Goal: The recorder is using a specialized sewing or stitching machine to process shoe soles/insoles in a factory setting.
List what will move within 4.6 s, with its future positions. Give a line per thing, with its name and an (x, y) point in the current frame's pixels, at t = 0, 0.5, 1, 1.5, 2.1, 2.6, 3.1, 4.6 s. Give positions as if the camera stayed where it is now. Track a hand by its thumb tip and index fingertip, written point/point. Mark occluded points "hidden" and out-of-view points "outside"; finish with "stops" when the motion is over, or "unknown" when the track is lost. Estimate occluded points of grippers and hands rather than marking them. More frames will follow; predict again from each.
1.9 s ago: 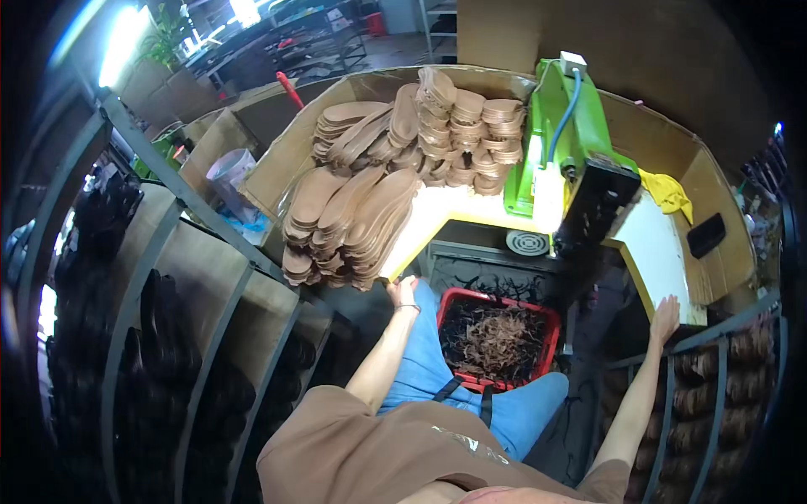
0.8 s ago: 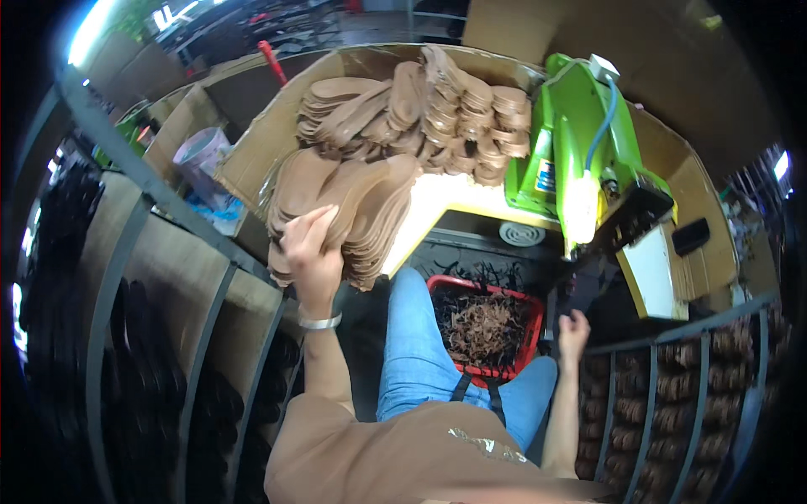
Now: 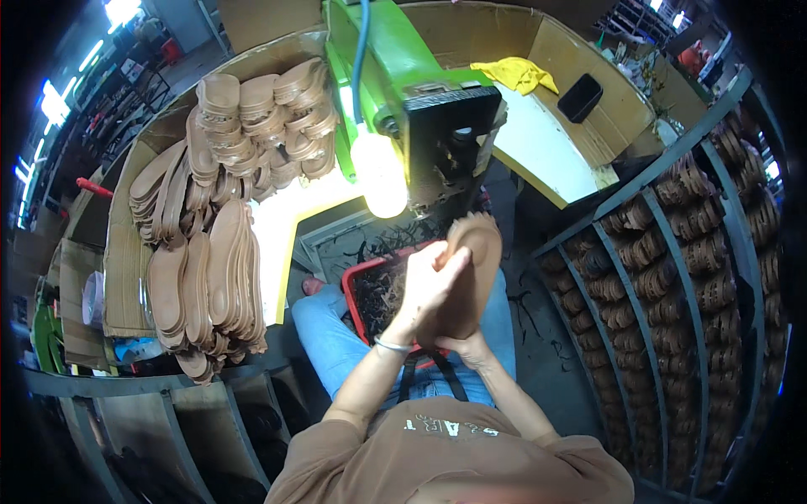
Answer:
brown rubber shoe sole: (465, 280) (468, 260) (434, 241) (398, 270) (419, 263) (434, 273) (482, 231) (493, 120)
left hand: (466, 254)/(459, 260) (431, 254)/(420, 235) (388, 264)/(382, 246) (350, 323)/(348, 309) (421, 255)/(417, 249) (426, 256)/(420, 241) (442, 249)/(434, 231) (231, 310)/(210, 305)
right hand: (437, 336)/(440, 312) (511, 304)/(515, 290) (507, 226)/(509, 217) (439, 236)/(446, 219) (449, 246)/(452, 229) (440, 348)/(437, 329) (552, 222)/(550, 215) (505, 140)/(522, 134)

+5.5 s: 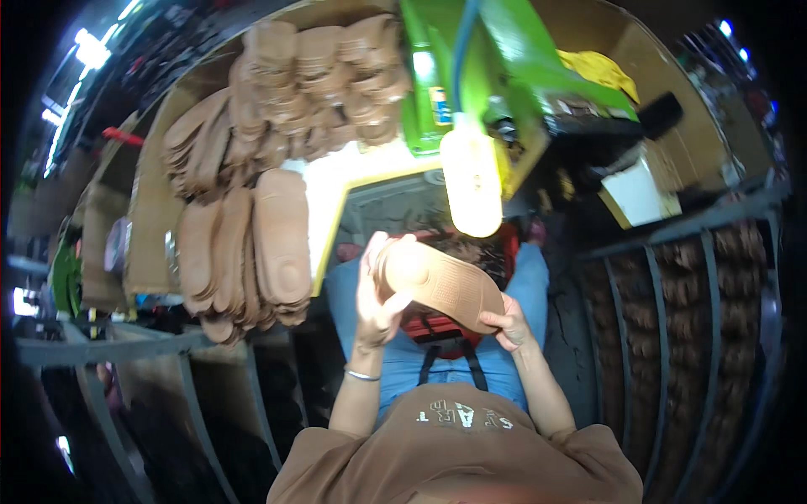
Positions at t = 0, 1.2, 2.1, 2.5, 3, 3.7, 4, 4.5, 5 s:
brown rubber shoe sole: (444, 283) (492, 263) (510, 296) (560, 262) (482, 261) (504, 290) (611, 122) hidden hidden
brown rubber shoe sole: (282, 236) (282, 236) (282, 236) (282, 236) (282, 236) (282, 236) (289, 225) (430, 293) (512, 290)
left hand: (413, 291)/(389, 238) (426, 270)/(422, 254) (496, 271)/(486, 240) (512, 265)/(503, 234) (415, 260)/(412, 239) (445, 318)/(437, 298) (313, 270)/(279, 250) (410, 341)/(399, 298) (508, 251)/(506, 246)
right hand: (480, 318)/(475, 293) (557, 243)/(566, 227) (529, 360)/(530, 344) (631, 251)/(626, 240) (557, 217)/(557, 203) (527, 250)/(534, 229) (637, 163)/(645, 164) (520, 284)/(504, 262) (494, 346)/(498, 326)

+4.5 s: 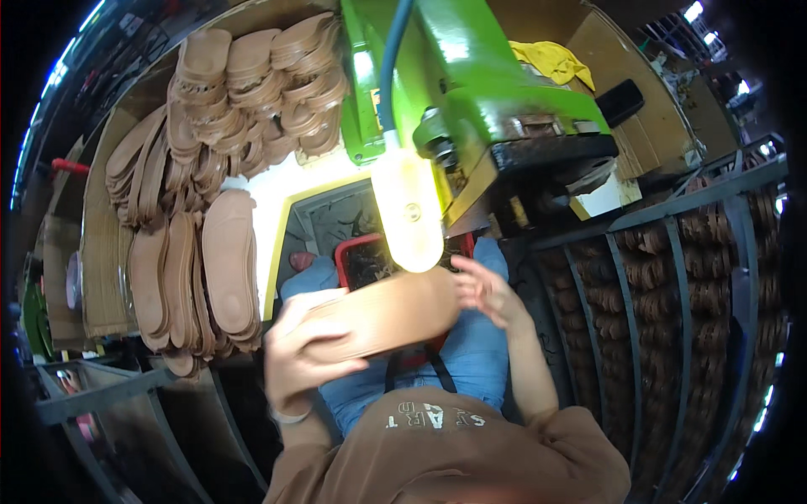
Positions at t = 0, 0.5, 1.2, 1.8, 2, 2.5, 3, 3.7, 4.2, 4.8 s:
brown rubber shoe sole: (378, 318) (468, 297) (493, 258) (405, 299) (423, 304) (421, 287) (444, 302) (494, 280) (439, 279) (495, 272)
left hand: (365, 366)/(347, 325) (459, 259)/(456, 254) (430, 275)/(422, 249) (349, 344)/(343, 327) (395, 345)/(393, 323) (389, 294)/(377, 273) (452, 263)/(445, 253) (446, 278)/(436, 246) (381, 297)/(369, 271) (463, 256)/(440, 240)
right hand: (475, 290)/(456, 267) (455, 351)/(457, 330) (556, 208)/(558, 193) (456, 255)/(457, 222) (452, 254)/(453, 228) (485, 238)/(491, 228) (452, 260)/(463, 235) (562, 297)/(561, 284) (513, 229)/(509, 214) (554, 282)/(552, 271)

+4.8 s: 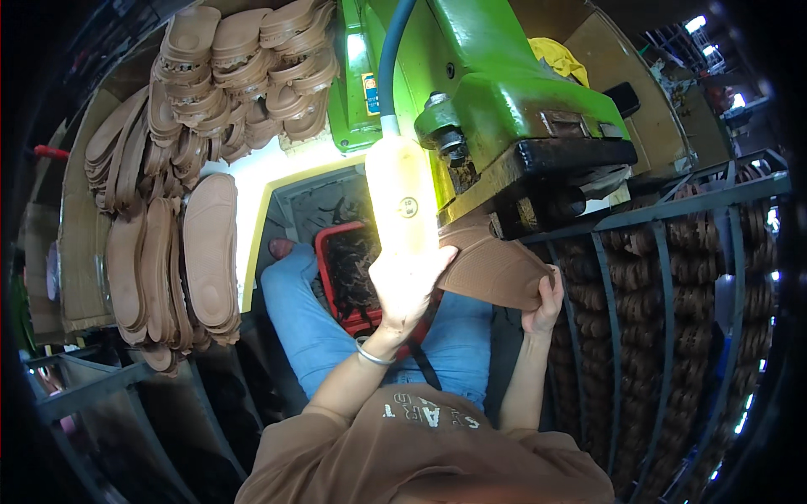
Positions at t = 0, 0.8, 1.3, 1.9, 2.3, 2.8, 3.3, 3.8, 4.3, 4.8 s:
brown rubber shoe sole: (485, 268) (461, 272) (429, 267) (415, 280) (436, 298) (517, 110) (505, 101) hidden hidden hidden
brown rubber shoe sole: (209, 249) (209, 249) (209, 249) (209, 249) (209, 249) (215, 241) (219, 283) (447, 297) (487, 282) (437, 268)
left hand: (454, 251)/(430, 232) (387, 271)/(374, 252) (377, 284)/(365, 264) (330, 293)/(319, 279) (414, 355)/(410, 334) (235, 304)/(204, 292) (205, 324)/(162, 312) (456, 266)/(451, 252) (443, 258)/(437, 243) (373, 288)/(362, 262)
right hand: (543, 279)/(540, 269) (517, 233)/(521, 221) (511, 226)/(513, 211) (470, 237)/(472, 212) (420, 248)/(435, 211) (533, 146)/(544, 144) (473, 157)/(486, 145) (429, 340)/(429, 315) (528, 301)/(538, 285) (510, 238)/(519, 217)

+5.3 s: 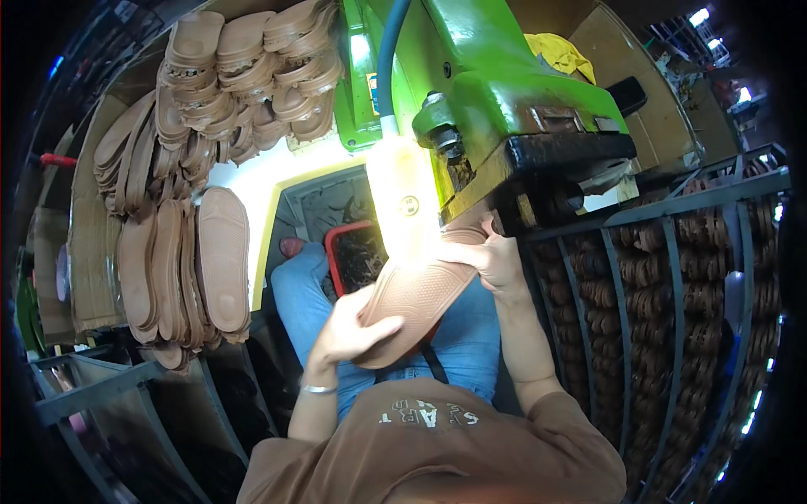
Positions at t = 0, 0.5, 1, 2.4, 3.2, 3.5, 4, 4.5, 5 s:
brown rubber shoe sole: (419, 296) (459, 302) (496, 259) (571, 98) (558, 93) stops
brown rubber shoe sole: (223, 260) (223, 260) (223, 260) (228, 255) (451, 297) (420, 295) (425, 298) (458, 298) (501, 255)
left hand: (402, 315)/(400, 292) (432, 271)/(427, 258) (430, 259)/(424, 243) (245, 311)/(217, 299) (429, 279)/(425, 261) (369, 261)/(373, 245) (418, 293)/(411, 284) (458, 257)/(454, 246) (457, 265)/(449, 244)
right hand: (440, 247)/(448, 212) (478, 362)/(478, 341) (567, 211)/(565, 201) (572, 137)/(587, 140) (477, 337)/(471, 314) (531, 156)/(545, 161) (453, 302)/(444, 273) (455, 356)/(452, 334) (574, 219)/(570, 208)

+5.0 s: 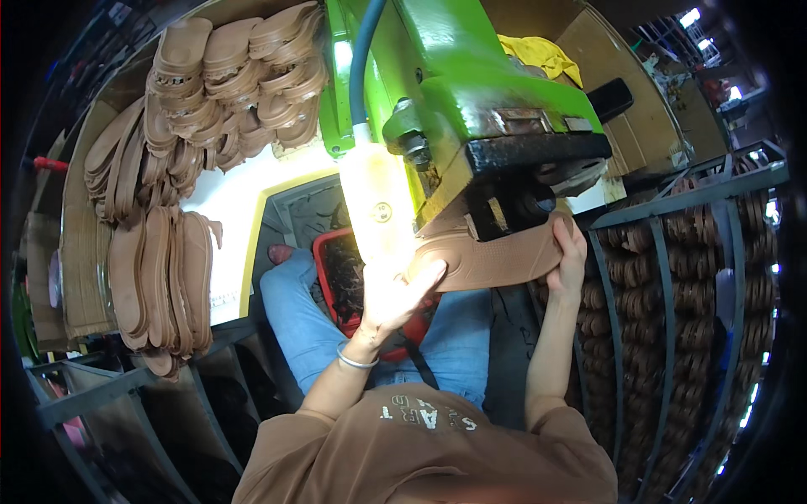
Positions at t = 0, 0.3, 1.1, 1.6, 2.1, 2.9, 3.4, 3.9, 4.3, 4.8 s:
brown rubber shoe sole: (485, 258) (436, 261) (413, 309) (463, 287) (452, 268) (427, 272) (411, 295) (564, 155) (481, 95) hidden
left hand: (441, 269)/(433, 248) (392, 282)/(383, 260) (419, 278)/(414, 255) (421, 271)/(410, 241) (425, 274)/(419, 262) (363, 286)/(351, 262) (399, 345)/(392, 324) (381, 239)/(390, 245) (401, 295)/(406, 284) (169, 302)/(137, 301)
right hand: (559, 221)/(555, 209) (521, 201)/(515, 183) (423, 255)/(432, 221) (509, 327)/(510, 310) (509, 270)/(506, 254) (498, 223)/(498, 210) (402, 261)/(420, 218) (603, 180)/(609, 178) (470, 139)/(487, 136) (454, 130)/(454, 136)

